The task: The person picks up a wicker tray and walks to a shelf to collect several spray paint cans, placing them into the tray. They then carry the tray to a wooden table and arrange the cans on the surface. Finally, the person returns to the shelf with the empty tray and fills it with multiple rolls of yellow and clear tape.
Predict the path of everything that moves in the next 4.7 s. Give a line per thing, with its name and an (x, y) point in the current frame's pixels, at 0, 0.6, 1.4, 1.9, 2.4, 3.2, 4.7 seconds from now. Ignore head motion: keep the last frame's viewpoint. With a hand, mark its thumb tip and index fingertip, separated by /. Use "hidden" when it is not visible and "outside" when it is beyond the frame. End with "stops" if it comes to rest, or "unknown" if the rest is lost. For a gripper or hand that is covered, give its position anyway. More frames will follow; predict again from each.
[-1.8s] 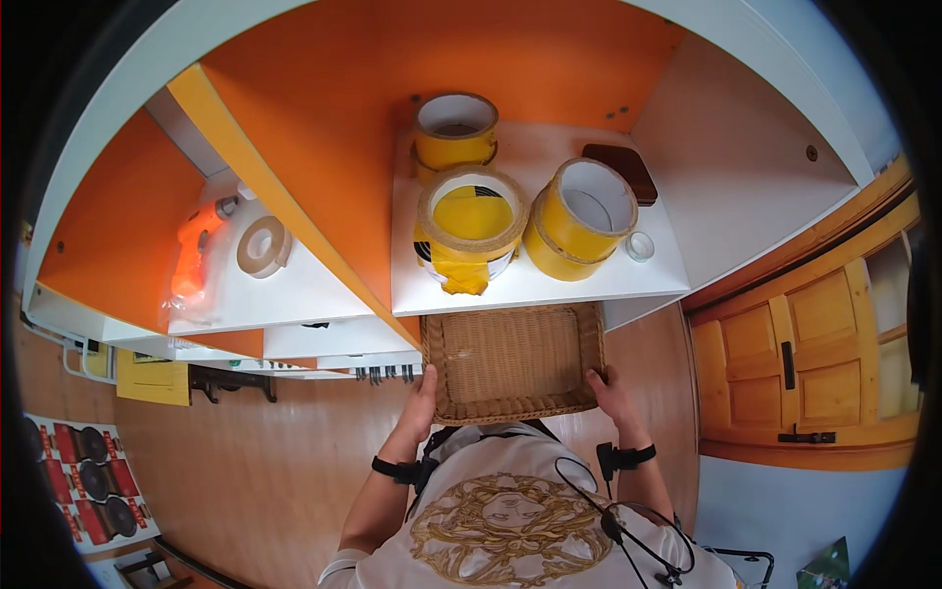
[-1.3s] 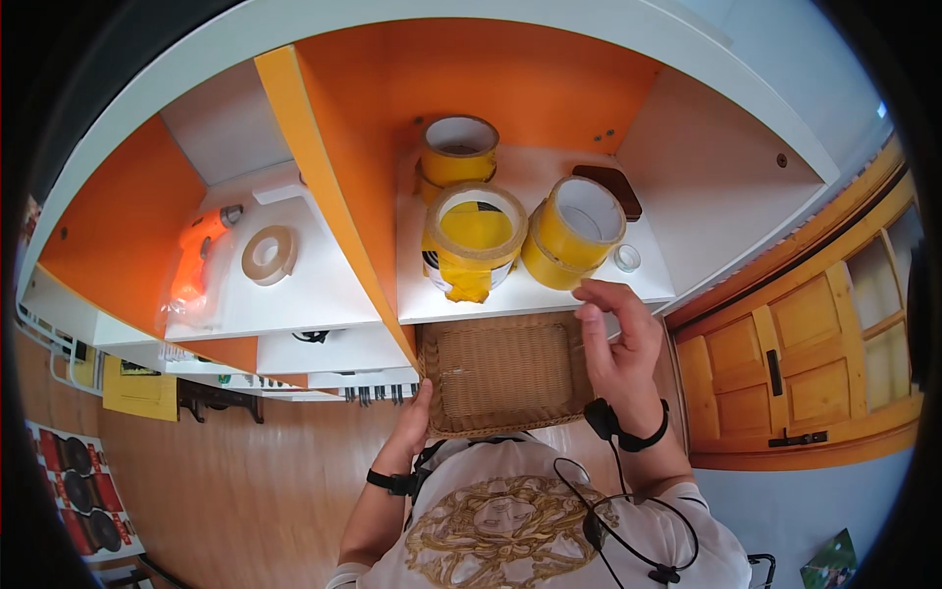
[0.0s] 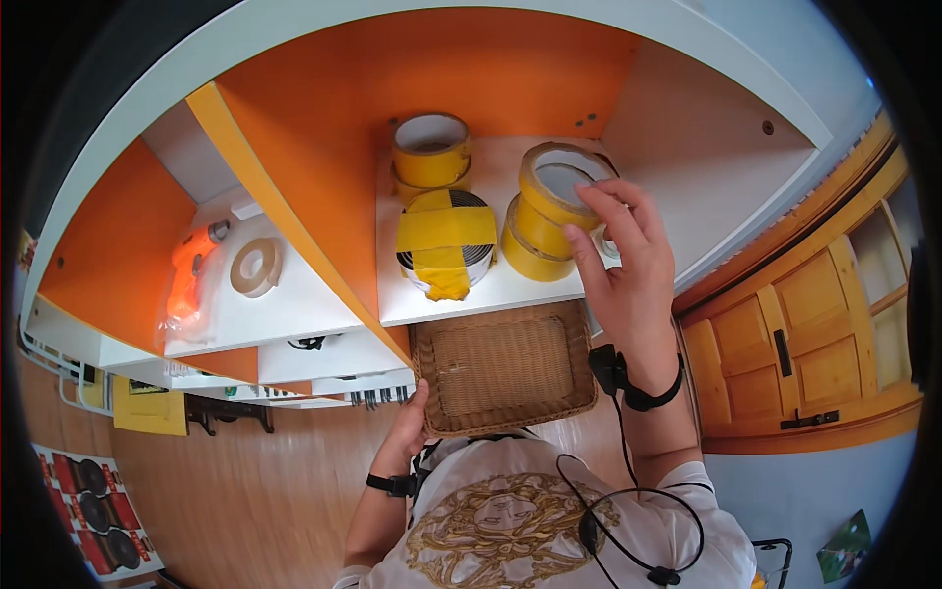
wicker tray: (503, 368) (503, 366) (505, 370) (490, 373) (499, 368) (473, 394) (510, 361)
black and yellow striped tape roll: (446, 243) (446, 243) (446, 243) (446, 243) (434, 244) (465, 367) (464, 386)
narrow yellow tape roll: (568, 181) (635, 171) (616, 210) stops
wide yellow tape roll: (556, 212) (621, 193) (616, 235) stops
right hand: (566, 236)/(582, 196) (610, 204)/(655, 174) (607, 318)/(615, 300) (504, 342)/(521, 299) (426, 274)/(463, 184) (480, 406)/(489, 307) (464, 400)/(460, 350)

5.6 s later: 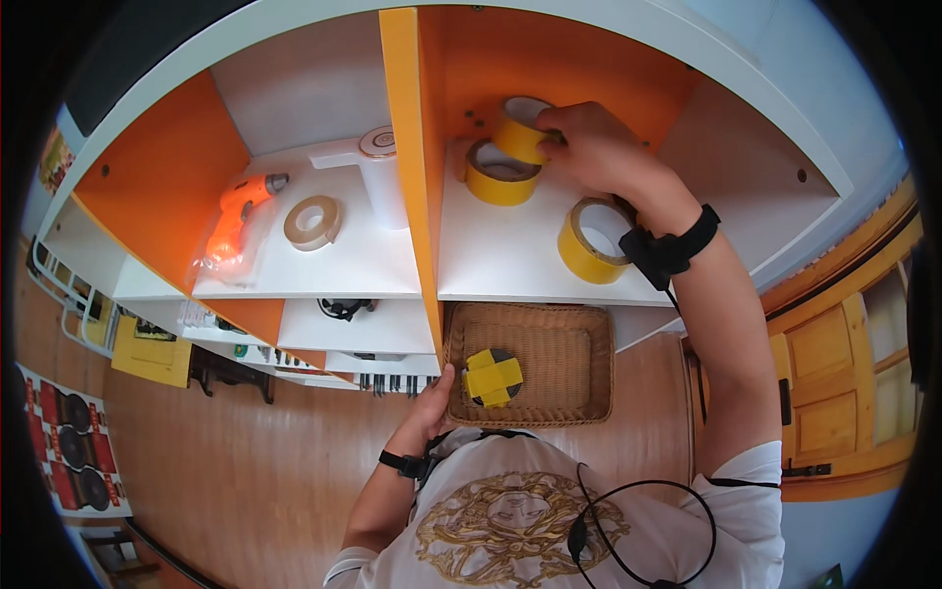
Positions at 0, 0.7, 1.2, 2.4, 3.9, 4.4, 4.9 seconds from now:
wide yellow tape roll: (527, 130) (572, 173) stops
wide yellow tape roll: (502, 172) (502, 172) (496, 170) (527, 355) (533, 344) stops
left hand: (449, 364)/(458, 378) (452, 364)/(459, 375) (452, 363)/(461, 375) (450, 365)/(455, 378) (468, 374)/(467, 376) stops
right hand: (545, 147)/(542, 128) (584, 183)/(588, 173) (510, 202)/(511, 180) (557, 390)/(561, 372) (539, 372)/(535, 368) (533, 373)/(535, 362) (607, 275)/(618, 246)

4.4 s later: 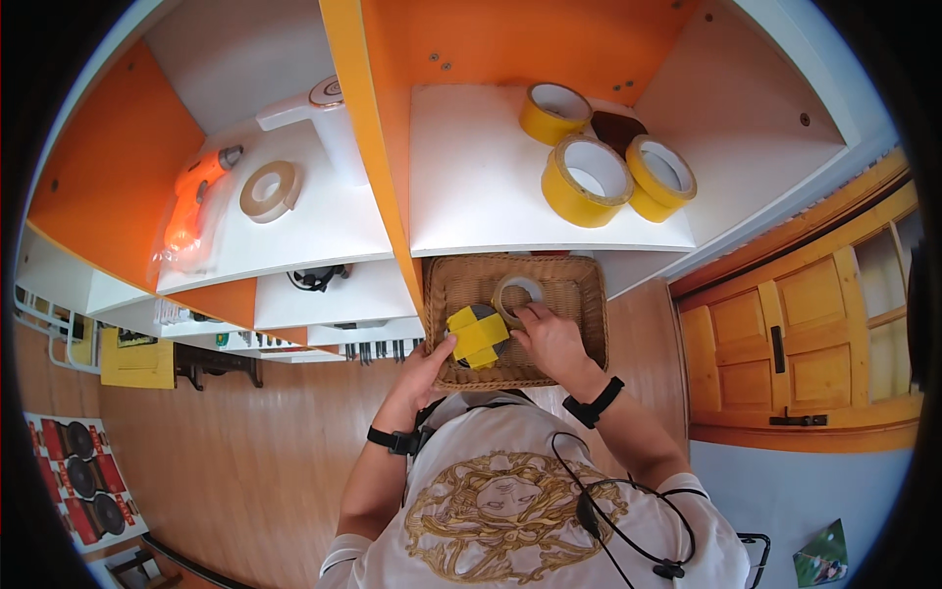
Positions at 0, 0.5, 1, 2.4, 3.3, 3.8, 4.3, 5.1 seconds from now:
wide yellow tape roll: (587, 181) (580, 177) (589, 240) (555, 337) stops
wide yellow tape roll: (555, 113) (555, 113) (555, 113) (555, 113) (557, 125) (553, 310) (577, 282) (572, 292)
right hand: (522, 328)/(523, 316) (597, 217)/(609, 185) (596, 309)/(612, 289) (631, 269)/(643, 254) (558, 143)/(561, 124) (580, 344)/(583, 329) (576, 310)/(578, 303) (666, 213)/(682, 185)

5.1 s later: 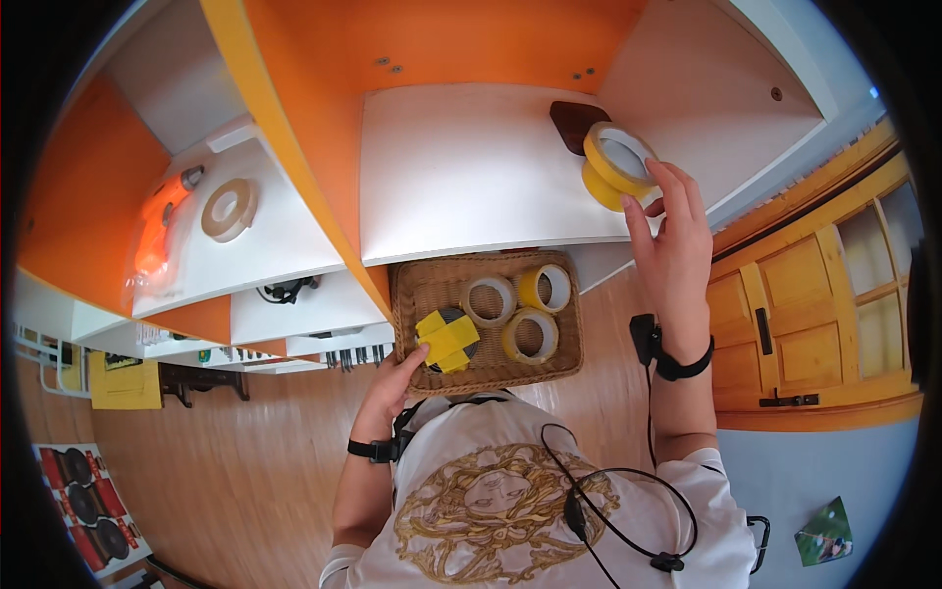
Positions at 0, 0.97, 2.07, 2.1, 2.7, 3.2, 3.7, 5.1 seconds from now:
narrow yellow tape roll: (623, 158) (616, 223) (437, 284) (436, 284) (469, 273) (464, 339) (454, 338) (455, 339)
wide yellow tape roll: (611, 181) (567, 225) (435, 292) (435, 292) (432, 287) stops
small clear tape roll: hidden hidden (606, 187) (606, 187) (606, 187) (606, 187) (606, 187) (483, 296)
right hand: (632, 203)/(647, 172) (606, 273)/(611, 260) (467, 310)/(458, 305) (467, 310)/(457, 305) (484, 300)/(478, 285) (488, 365)/(479, 357) (479, 373)/(469, 351) (527, 318)/(525, 307)

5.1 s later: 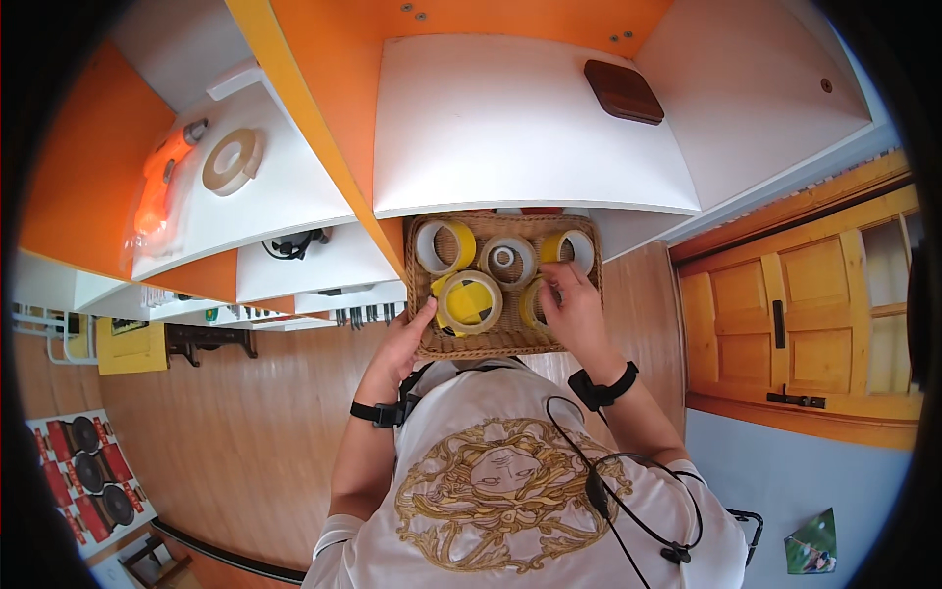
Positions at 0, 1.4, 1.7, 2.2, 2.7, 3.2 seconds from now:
dark brown square wooden coaster: (623, 91) (604, 87) (615, 236) (564, 295) (550, 312) (554, 311)
right hand: (548, 284)/(547, 272) (596, 114)/(634, 86) (597, 284)/(638, 206) (551, 326)/(586, 277) (543, 343)/(568, 294) (594, 302)/(610, 289)

